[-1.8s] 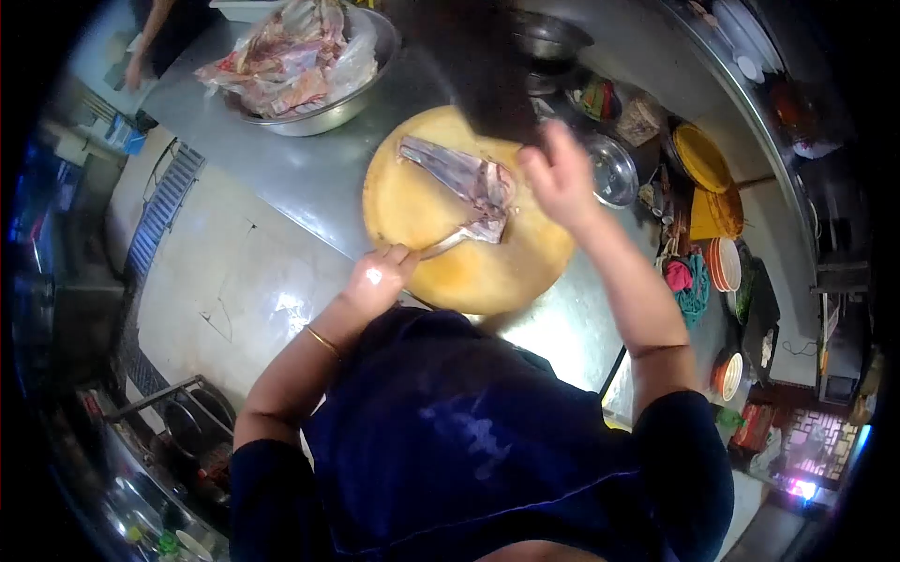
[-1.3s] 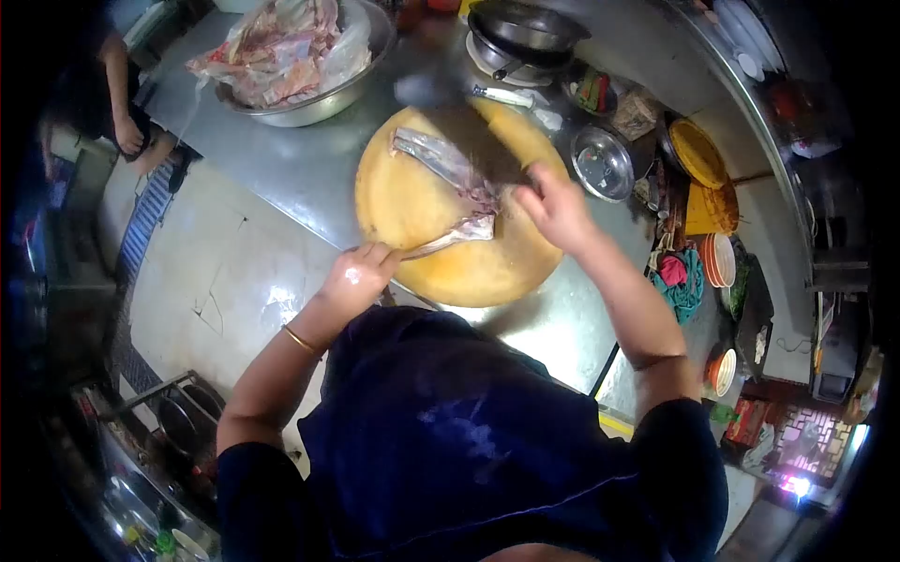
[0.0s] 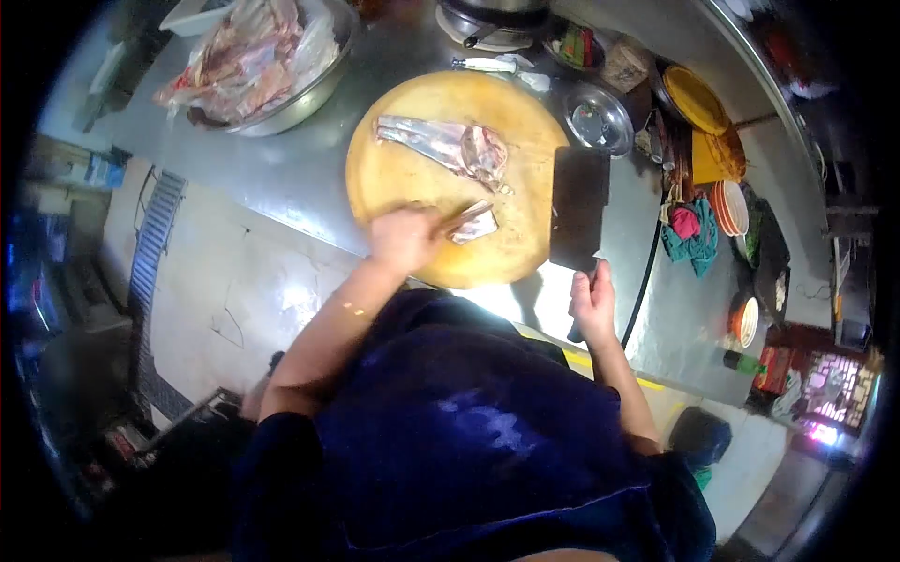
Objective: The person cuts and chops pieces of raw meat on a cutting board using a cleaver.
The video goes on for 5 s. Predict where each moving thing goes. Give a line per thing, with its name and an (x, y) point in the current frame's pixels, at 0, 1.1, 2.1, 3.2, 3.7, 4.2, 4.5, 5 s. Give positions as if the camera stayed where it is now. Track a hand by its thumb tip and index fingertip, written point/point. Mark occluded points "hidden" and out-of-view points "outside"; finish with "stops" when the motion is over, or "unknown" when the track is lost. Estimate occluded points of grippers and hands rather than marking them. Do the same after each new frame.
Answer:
dark metal cleaver: (579, 214) (578, 226) (562, 216) (487, 174) (461, 153) (447, 153) (461, 166) outside
raw meat shank: (443, 146) (457, 138) (480, 165) (490, 159) (480, 154) (476, 139) (481, 153) (468, 157)
left hand: (439, 238)/(432, 220) (412, 115)/(422, 83) (446, 215)/(453, 209) (437, 162)/(441, 151) (426, 164)/(436, 154) (426, 169)/(432, 159) (423, 167)/(415, 149) (414, 169)/(409, 159)
right hand: (576, 275)/(582, 267) (567, 284)/(576, 277) (552, 286)/(566, 278) (503, 245)/(512, 230) (482, 224)/(494, 209) (473, 221)/(487, 207) (487, 235)/(500, 224) (552, 109)/(574, 75)

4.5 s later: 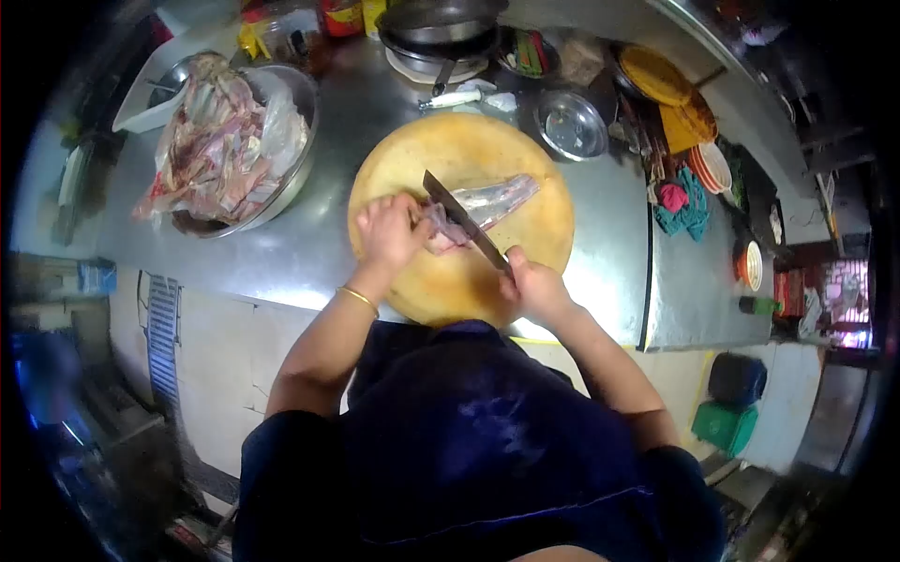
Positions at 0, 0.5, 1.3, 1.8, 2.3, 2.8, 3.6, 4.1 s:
dark metal cleaver: (463, 219) (525, 64) (449, 203) (682, 53) (496, 206) (475, 187) (577, 252) (577, 234)
raw meat shank: (481, 207) (471, 215) (481, 221) (481, 229) (507, 215) (515, 197) (503, 193) (503, 193)
meat joint chunk: hidden hidden (442, 239) (424, 258) (395, 252) (434, 256) (493, 263) (500, 245)
left hand: (425, 226)/(413, 210) (418, 230)/(410, 221) (420, 250)/(414, 240) (397, 262)/(384, 250) (478, 231)/(459, 204) (464, 255)/(455, 233) (489, 269)/(485, 253) (535, 249)/(532, 232)
right hand: (504, 278)/(513, 264) (555, 181)/(570, 142) (503, 250)/(505, 227) (619, 171)/(611, 168) (536, 256)/(545, 244) (514, 239)/(519, 218) (592, 294)/(589, 296) (591, 275)/(587, 278)

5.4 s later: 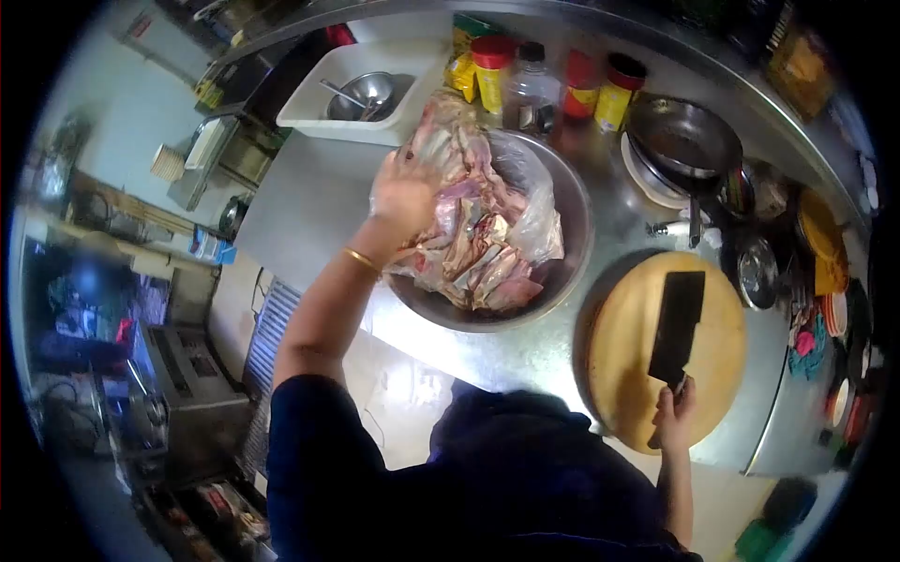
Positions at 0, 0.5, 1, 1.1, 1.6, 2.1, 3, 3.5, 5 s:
dark metal cleaver: (676, 330) (696, 378) (698, 381) (698, 381) (697, 382) (695, 381) (745, 450) (736, 441) (681, 300)
rack of raw ribs: (436, 190) (450, 189) (445, 196) (454, 196) (409, 130) (344, 107) (678, 368) (672, 378) (733, 344)
left hand: (431, 195)/(443, 166) (426, 180)/(437, 167) (415, 160)/(412, 159) (421, 147)/(417, 146) (329, 37)/(326, 29) outside (645, 328)/(643, 320) (709, 348)/(711, 321) (653, 405)/(647, 379)
right hand: (665, 389)/(674, 376) (675, 428)/(681, 421) (678, 426)/(685, 420) (677, 425)/(684, 418) (672, 433)/(681, 423) (669, 434)/(680, 423) (717, 484)/(722, 477) (713, 483)/(718, 474) (696, 333)/(699, 309)

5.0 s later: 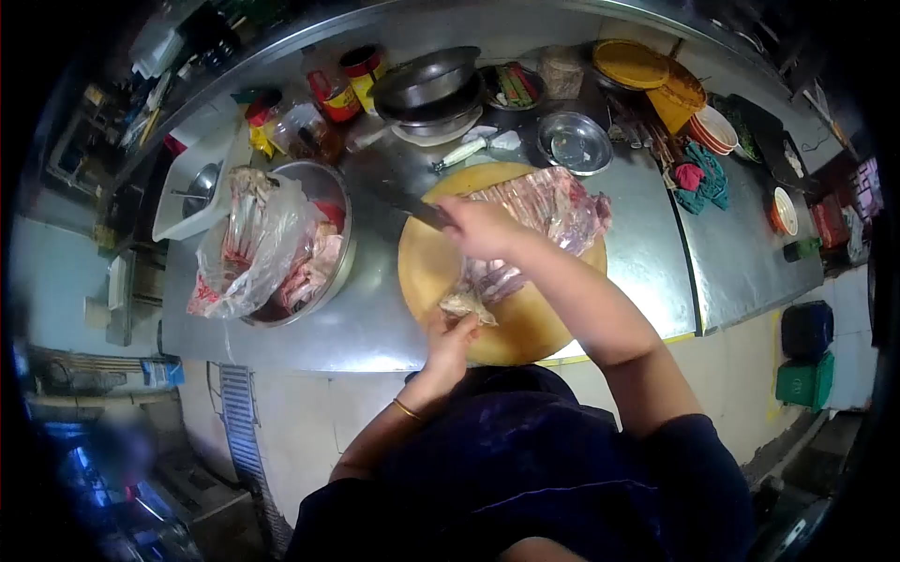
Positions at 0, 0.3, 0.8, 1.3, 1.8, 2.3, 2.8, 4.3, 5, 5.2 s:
dark metal cleaver: (415, 207) (452, 221) (469, 260) (461, 267) (475, 256) (463, 267) (449, 294) (504, 294) (589, 308) (595, 306)
rack of raw ribs: (541, 214) (528, 224) (522, 231) (522, 231) (524, 226) (522, 229) stops
fatty meat chunk: hidden hidden hidden (473, 312) (474, 312) (475, 316) (479, 314) (488, 323) (330, 283) (316, 270)
left hand: (476, 314)/(462, 294) (465, 321)/(460, 298) (462, 325)/(465, 309) (460, 321)/(456, 308) (458, 317)/(452, 309) (458, 323)/(454, 318) (464, 328)/(460, 324) (483, 342)/(474, 332) (341, 298)/(309, 283) (325, 279)/(313, 262)
right hand: (453, 225)/(447, 204) (510, 283)/(507, 254) (530, 311)/(527, 279) (507, 304)/(508, 280) (520, 298)/(518, 283) (515, 312)/(520, 292) (485, 291)/(502, 272) (553, 324)/(557, 305) (607, 359)/(608, 350) (601, 363)/(606, 355)

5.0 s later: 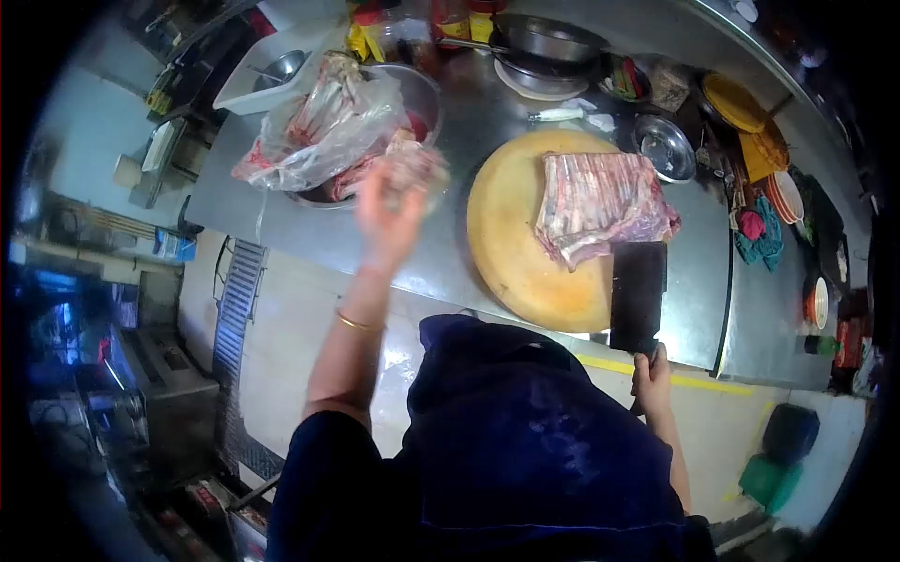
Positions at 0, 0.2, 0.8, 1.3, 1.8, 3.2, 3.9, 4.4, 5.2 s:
dark metal cleaver: (637, 299) (643, 299) (637, 298) (646, 291) (664, 216) (587, 207) (594, 269) (616, 134) (565, 225)
rack of raw ribs: (602, 204) (602, 204) (608, 205) (636, 179) (651, 201) (626, 248) stops
fatty meat chunk: (412, 169) (394, 158) hidden hidden hidden hidden hidden hidden hidden
strip of raw ribs: hidden hidden hidden hidden hidden (541, 176) (535, 213) (554, 282) (484, 234)
left hand: (416, 188)/(390, 160) (399, 170)/(393, 150) (571, 172)/(568, 160) (617, 144)/(617, 126) (600, 174)/(603, 148) (540, 149)/(527, 130) (547, 214)/(547, 202) (557, 294)/(578, 286) (475, 234)/(466, 217)
right hand: (637, 356)/(641, 348) (632, 356)/(638, 351) (616, 360)/(629, 358) (621, 358)/(631, 352) (651, 311)/(664, 292) (595, 266)/(600, 261) (606, 328)/(616, 310) (625, 241)/(645, 219) (582, 284)/(596, 270)

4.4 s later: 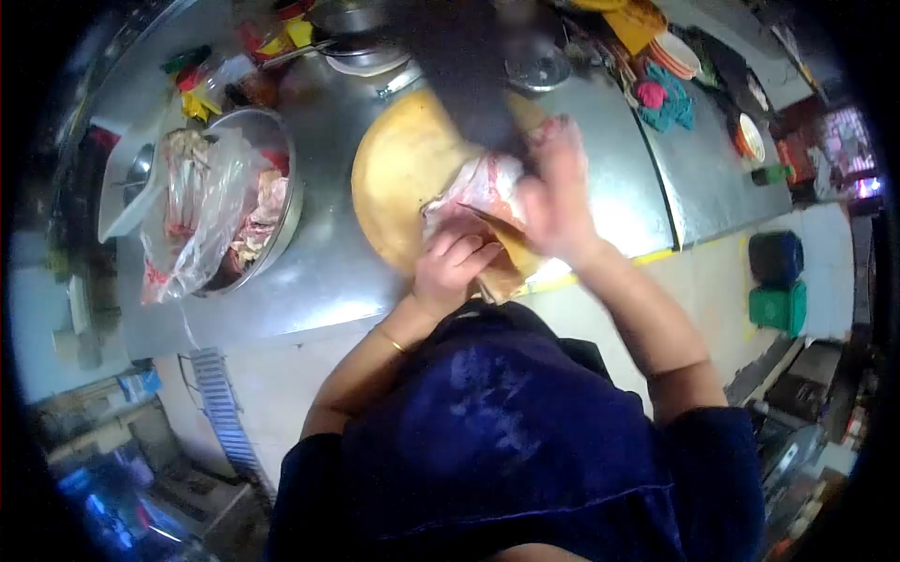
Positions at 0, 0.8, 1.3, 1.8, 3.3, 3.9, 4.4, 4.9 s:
dark metal cleaver: (464, 77) (457, 188) (469, 192) (408, 181) (436, 155) (647, 90) (324, 133) (381, 198)
strip of raw ribs: (471, 253) (382, 240) (361, 249) (385, 237) (398, 233) (401, 231) (411, 227) (411, 237)
left hand: (480, 263)/(496, 246) (373, 245)/(356, 232) (342, 257)/(332, 247) (353, 260)/(352, 256) (380, 256)/(386, 254) (377, 249)/(386, 252) (389, 252)/(394, 249) (394, 247)/(402, 243)
right hand: (522, 183)/(534, 150) (502, 237)/(510, 216) (509, 240)/(514, 217) (473, 245)/(476, 221) (479, 214)/(482, 199) unknown

